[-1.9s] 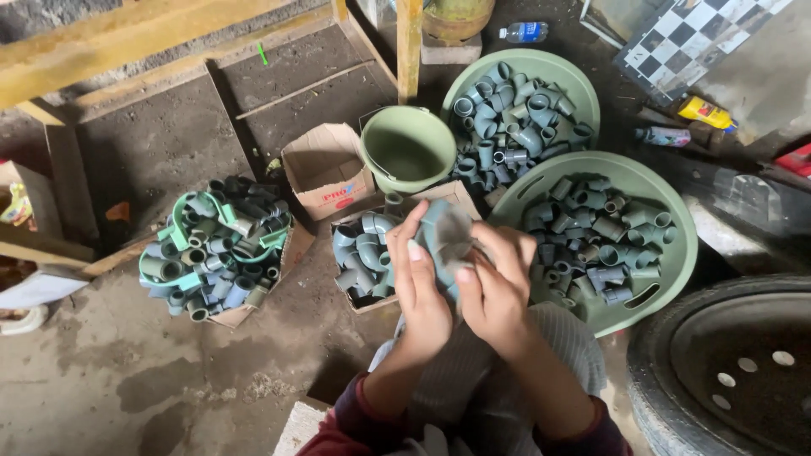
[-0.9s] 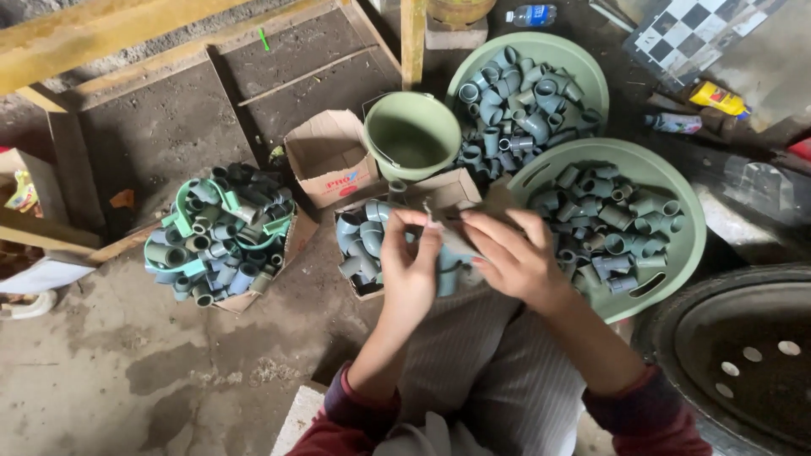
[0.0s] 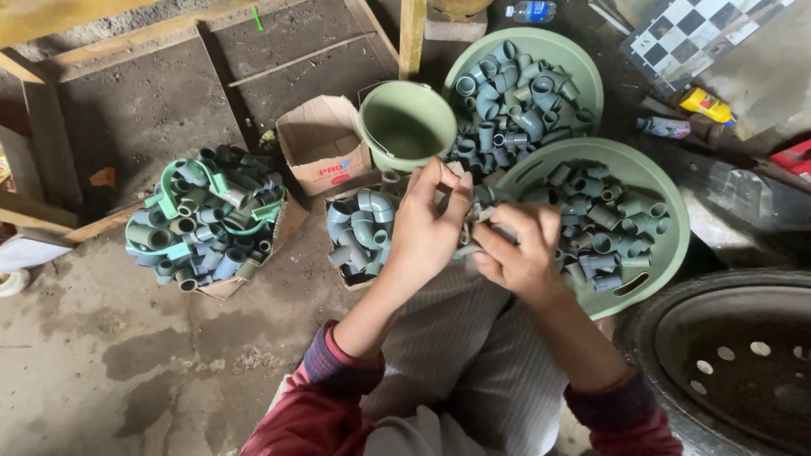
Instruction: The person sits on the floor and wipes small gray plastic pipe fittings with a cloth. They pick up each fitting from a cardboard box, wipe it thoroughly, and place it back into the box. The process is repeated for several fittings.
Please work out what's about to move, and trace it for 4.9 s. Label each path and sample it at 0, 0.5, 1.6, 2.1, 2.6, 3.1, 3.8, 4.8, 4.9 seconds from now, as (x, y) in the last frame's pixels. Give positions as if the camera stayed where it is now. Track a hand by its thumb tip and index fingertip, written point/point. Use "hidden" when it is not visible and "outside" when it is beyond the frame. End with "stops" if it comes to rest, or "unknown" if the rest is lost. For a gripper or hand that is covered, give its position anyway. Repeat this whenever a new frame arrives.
large gray-blue elbow pipe fitting: (471, 218) (466, 224) (508, 261) (490, 246) (468, 217) (436, 216) (471, 226) (442, 234) (442, 243)
gray wiping cloth: (474, 231) (464, 241) (535, 228) (521, 260) (546, 228) (479, 240) (517, 259) (480, 284) (483, 266)
left hand: (467, 179)/(459, 191) (461, 182)/(451, 197) (502, 233)/(500, 227) (519, 276)/(504, 211) (454, 242)/(447, 174) (389, 198)/(419, 164) (396, 204)/(455, 162) (393, 187)/(458, 183) (399, 192)/(466, 193)
right hand: (477, 259)/(472, 228) (471, 259)/(467, 233) (552, 201)/(519, 230) (516, 183)/(499, 219) (572, 180)/(539, 188) (463, 244)/(485, 198) (495, 238)/(518, 244) (471, 303)/(471, 287) (503, 283)/(487, 263)

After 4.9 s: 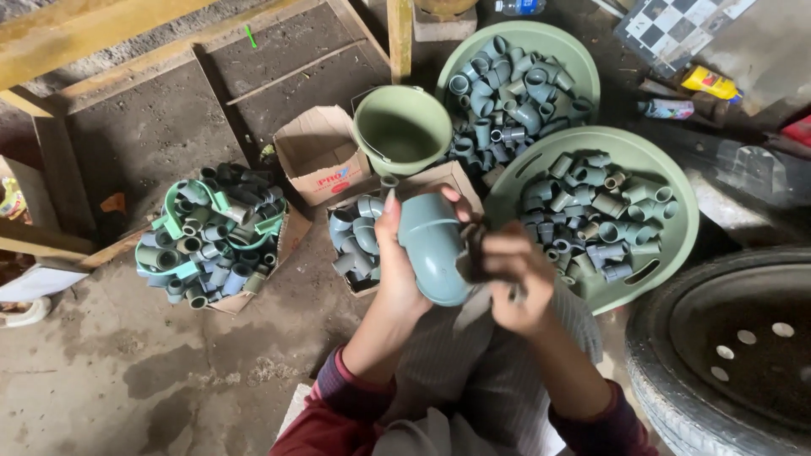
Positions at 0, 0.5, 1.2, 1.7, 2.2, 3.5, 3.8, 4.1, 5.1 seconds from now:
large gray-blue elbow pipe fitting: (433, 248) (455, 257) (450, 216) (446, 234) (433, 229) (431, 254) (430, 285) (413, 241) (441, 238)
gray wiping cloth: (476, 269) (501, 262) (468, 277) (495, 210) (500, 266) (472, 252) (434, 231) (450, 260) (479, 269)
left hand: (386, 200)/(454, 196) (423, 190)/(495, 195) (455, 240)/(417, 178) (411, 227)/(431, 176) (390, 201)/(415, 173) (391, 234)/(420, 172) (390, 246)/(409, 194) (377, 215)/(392, 188) (373, 253)/(410, 207)
right hand: (496, 285)/(482, 265) (500, 260)/(490, 263) (460, 253)/(465, 245) (491, 240)/(493, 215) (524, 255)/(501, 219) (465, 295)/(435, 247) (469, 290)/(436, 230) (481, 295)/(442, 267) (448, 286)/(465, 267)

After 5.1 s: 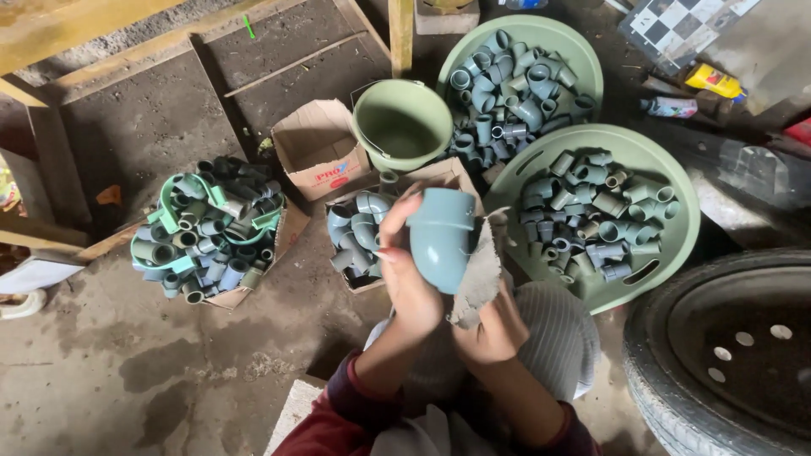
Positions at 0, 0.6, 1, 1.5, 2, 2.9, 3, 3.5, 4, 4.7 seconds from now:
large gray-blue elbow pipe fitting: (442, 238) (439, 240) (435, 233) (454, 226) (461, 228) (434, 218) (437, 218) (432, 244) (442, 255) (431, 244)
gray wiping cloth: (480, 269) (496, 269) (478, 242) (476, 279) (489, 255) (472, 241) (480, 239) (468, 229) (463, 227) (475, 254)
left hand: (374, 254)/(411, 207) (390, 219)/(421, 168) (396, 212)/(425, 169) (401, 224)/(453, 187) (406, 244)/(444, 181) (405, 218)/(397, 178) (402, 211)/(412, 176) (399, 211)/(422, 193) (413, 222)/(412, 189) (394, 223)/(424, 198)
right hand: (449, 286)/(466, 267) (521, 292)/(499, 283) (506, 252)/(479, 243) (507, 279)/(471, 256) (524, 264)/(496, 264) (484, 278)/(470, 279) (485, 277)/(465, 290) (461, 258)/(450, 263) (479, 248)/(463, 267) (470, 275)/(474, 258)

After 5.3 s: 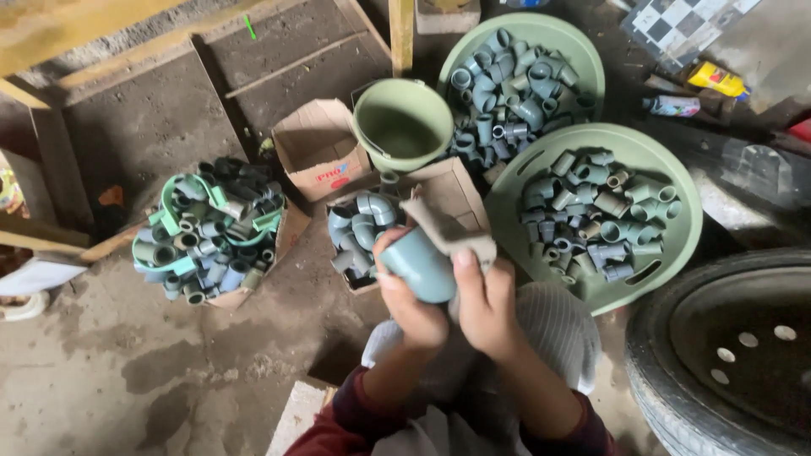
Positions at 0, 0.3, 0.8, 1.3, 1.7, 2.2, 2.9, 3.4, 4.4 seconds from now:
large gray-blue elbow pipe fitting: (419, 265) (396, 237) (415, 249) (392, 240) (385, 213) (377, 173) (365, 227) (372, 226) (372, 226)
gray wiping cloth: (454, 236) (450, 280) (487, 262) (480, 276) (407, 257) (427, 200) (404, 204) (395, 206) (582, 219)
left hand: (376, 281)/(397, 234) (357, 206)/(412, 200) (371, 224)/(389, 207) (350, 215)/(362, 196) (353, 202)/(388, 177) (349, 165)/(323, 146) (361, 233)/(342, 229) (384, 235)/(358, 211) (602, 181)/(584, 172)
right hand: (461, 262)/(473, 259) (451, 305)/(438, 266) (521, 258)/(516, 256) (440, 290)/(423, 281) (416, 275)/(401, 247) (402, 180)/(403, 152) (375, 222)/(365, 208) (414, 219)/(390, 184) (594, 192)/(606, 176)

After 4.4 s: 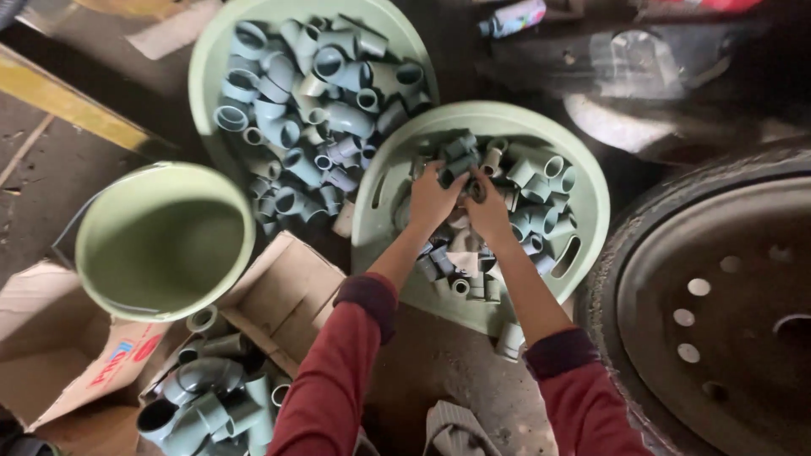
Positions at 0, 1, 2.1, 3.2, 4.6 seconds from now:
gray wiping cloth: (466, 238) outside outside outside outside
straight gray-blue pipe coupling: (454, 170) outside outside hidden outside
left hand: (468, 177)/(443, 165) outside outside unknown
right hand: (464, 200)/(471, 167) outside outside outside outside

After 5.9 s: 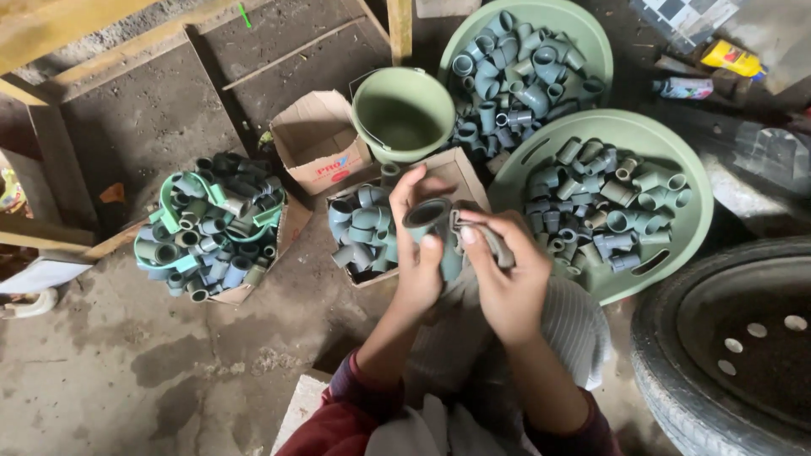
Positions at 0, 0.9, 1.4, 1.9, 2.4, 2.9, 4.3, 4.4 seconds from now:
gray wiping cloth: (479, 247) (478, 248) (477, 246) (446, 257) (475, 249) (474, 271) (484, 252) (490, 256)
straight gray-blue pipe coupling: (435, 236) (434, 234) (434, 239) (420, 220) (439, 240) (438, 242) (439, 259) (445, 249)
left hand: (430, 236)/(415, 169) (392, 225)/(422, 187) (392, 213)/(433, 185) (386, 200)/(400, 173) (411, 211)/(439, 212) (421, 235)/(442, 221) (403, 239)/(426, 176) (409, 244)/(434, 176)
right hand: (469, 229)/(462, 214) (459, 236)/(456, 226) (465, 221)/(461, 211) (442, 258)/(433, 252) (470, 221)/(466, 212) (462, 243)/(460, 237) (469, 235)/(468, 223) (477, 237)/(476, 228)

